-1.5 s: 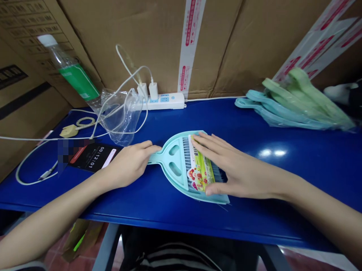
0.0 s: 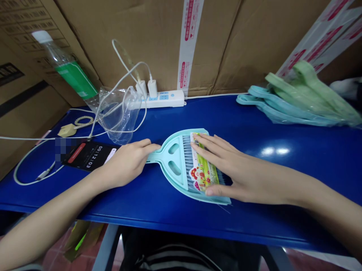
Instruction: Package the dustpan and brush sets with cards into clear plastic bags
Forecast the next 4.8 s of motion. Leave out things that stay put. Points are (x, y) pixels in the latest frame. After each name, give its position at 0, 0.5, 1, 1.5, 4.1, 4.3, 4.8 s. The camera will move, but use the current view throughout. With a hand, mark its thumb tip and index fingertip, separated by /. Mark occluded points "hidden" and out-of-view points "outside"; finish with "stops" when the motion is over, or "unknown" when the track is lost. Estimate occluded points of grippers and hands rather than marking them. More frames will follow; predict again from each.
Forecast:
light blue dustpan and brush set: (186, 163) (186, 164) (185, 165) (185, 166) (202, 150) (197, 154) (198, 156)
yellow-green printed label card: (204, 164) (205, 165) (204, 166) (203, 165) (222, 151) (217, 156) (218, 158)
clear plastic bag: (119, 115) (119, 115) (119, 115) (119, 115) (131, 146) (136, 147) (149, 147)
left hand: (146, 153)/(162, 151) (146, 153)/(163, 150) (144, 153)/(161, 150) (141, 151)/(157, 146) (133, 145)/(137, 138) (137, 143)/(142, 134) (151, 148)/(153, 140)
right hand: (202, 192)/(185, 147) (201, 186)/(186, 142) (198, 184)/(186, 143) (206, 142)/(196, 127) (222, 115)/(215, 123) (218, 118)/(213, 125) (216, 118)/(212, 127)

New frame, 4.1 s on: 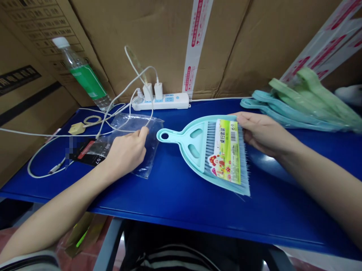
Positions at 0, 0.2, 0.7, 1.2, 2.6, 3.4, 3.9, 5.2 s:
light blue dustpan and brush set: (205, 150) (201, 154) (202, 156) (198, 156) (201, 155) (197, 157) (196, 153) (187, 152)
yellow-green printed label card: (226, 151) (220, 156) (221, 158) (217, 158) (221, 157) (214, 160) (213, 155) (202, 153)
clear plastic bag: (137, 145) (142, 146) (156, 145) (160, 153) (173, 152) (172, 153) (174, 152) (180, 153)
left hand: (140, 143)/(144, 137) (144, 142)/(148, 133) (158, 145)/(160, 138) (151, 138)/(153, 135) (154, 138)/(147, 129) (153, 140)/(153, 132) (152, 145)/(153, 135) (142, 141)/(148, 137)
right hand: (226, 117)/(219, 125) (222, 120)/(217, 126) (220, 120)/(216, 128) (219, 121)/(213, 128) (220, 122)/(218, 126) (217, 123)/(217, 128) (218, 122)/(209, 127) (211, 138)/(209, 131)

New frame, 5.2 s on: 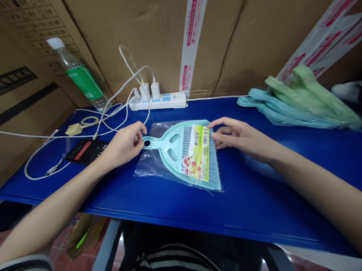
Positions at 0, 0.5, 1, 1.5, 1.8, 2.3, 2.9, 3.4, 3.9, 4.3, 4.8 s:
light blue dustpan and brush set: (183, 151) (186, 150) (181, 152) (181, 151) (181, 152) (181, 152) (175, 153) (175, 150) (184, 145) (185, 144) (187, 143)
yellow-green printed label card: (198, 153) (200, 151) (194, 152) (194, 151) (194, 152) (194, 152) (186, 155) (188, 153) (190, 153) (189, 150) (189, 149)
clear plastic bag: (176, 153) (179, 152) (180, 154) (180, 154) (180, 154) (181, 154) (185, 160) (191, 158) (194, 160) (194, 156) (193, 154)
left hand: (139, 142)/(145, 137) (140, 142)/(147, 142) (136, 139)/(141, 140) (138, 138)/(143, 140) (138, 138)/(143, 139) (138, 137)/(144, 138) (135, 134)/(142, 137) (166, 179)/(177, 179) (157, 154)/(165, 164) (155, 150)/(161, 154) (165, 160)/(165, 147)
right hand: (207, 137)/(205, 130) (205, 137)/(196, 131) (209, 138)/(198, 131) (208, 141)/(211, 134) (210, 142)/(208, 136) (213, 146)/(203, 135) (220, 150)/(210, 145) (209, 132)/(202, 131) (232, 145)/(233, 146) (210, 148)/(221, 142) (212, 158)/(227, 150)

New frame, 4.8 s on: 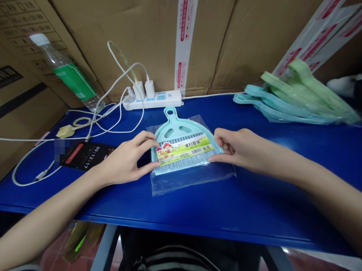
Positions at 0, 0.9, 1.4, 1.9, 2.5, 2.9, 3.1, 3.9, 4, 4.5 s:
left hand: (159, 162)/(159, 148) (160, 169)/(168, 154) (159, 165)/(162, 162) (158, 166)/(156, 167) (157, 166)/(155, 168) (160, 165)/(155, 166) (159, 164)/(154, 166) (161, 163)/(153, 165) (160, 163)/(154, 166) (153, 165)/(155, 168)
right hand: (208, 159)/(223, 150) (207, 168)/(224, 159) (206, 167)/(212, 159) (202, 163)/(207, 167) (200, 163)/(189, 168) (200, 168)/(186, 166) (200, 168)/(186, 165) (200, 166)/(186, 165) (200, 167)/(186, 165) (200, 167)/(189, 171)

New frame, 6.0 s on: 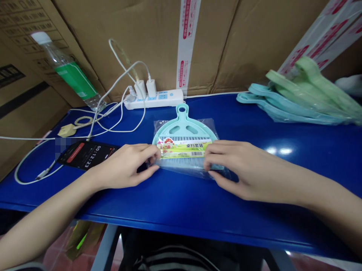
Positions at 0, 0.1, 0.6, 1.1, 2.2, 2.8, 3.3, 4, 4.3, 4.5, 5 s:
left hand: (157, 163)/(157, 165) (159, 163)/(158, 166) (159, 157)/(155, 164) (159, 156)/(156, 162) (160, 152)/(179, 151) (157, 152)/(174, 150) (146, 148)/(156, 153) (153, 148)/(154, 150) (151, 149)/(155, 151) (151, 151)/(153, 154) (151, 149)/(152, 155)
right hand: (210, 170)/(211, 179) (210, 166)/(214, 178) (207, 156)/(210, 166) (206, 154)/(205, 161) (216, 144)/(196, 144) (210, 147)/(189, 154) (226, 148)/(213, 160) (215, 149)/(221, 153) (216, 150)/(219, 147) (214, 148)/(216, 146) (209, 152)/(218, 152)

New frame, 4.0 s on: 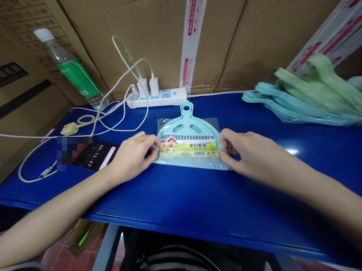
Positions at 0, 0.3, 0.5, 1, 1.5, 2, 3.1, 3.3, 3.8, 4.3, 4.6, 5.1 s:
light blue dustpan and brush set: (188, 140) (188, 141) (188, 142) (188, 145) (188, 143) (187, 142) (186, 142) (187, 148) (185, 143) (187, 146) (187, 148) (186, 149)
yellow-green printed label card: (188, 148) (188, 149) (188, 150) (188, 153) (188, 152) (187, 152) (186, 152) (188, 158) (186, 152) (188, 156) stops
clear plastic bag: (189, 144) (189, 145) (189, 146) (189, 148) (189, 147) (189, 147) (187, 146) (188, 152) (187, 147) (189, 151) (188, 153) (188, 153)
left hand: (156, 147)/(157, 150) (155, 149)/(159, 151) (154, 151)/(157, 154) (154, 149)/(155, 154) (154, 149)/(155, 153) (153, 151)/(155, 154) (150, 150)/(155, 157) (152, 157)/(155, 159) (149, 152)/(155, 160) (150, 157)/(156, 162) (151, 159)/(155, 161) (157, 155)/(158, 158)
right hand: (221, 150)/(226, 153) (222, 150)/(226, 148) (219, 149)/(222, 147) (215, 152)/(224, 153) (217, 149)/(221, 152) (216, 152)/(217, 152) (223, 161)/(212, 162) (225, 167)/(213, 167) (218, 162)/(229, 164) (220, 168)/(224, 164) (219, 167)/(218, 161) (215, 165)/(216, 160)

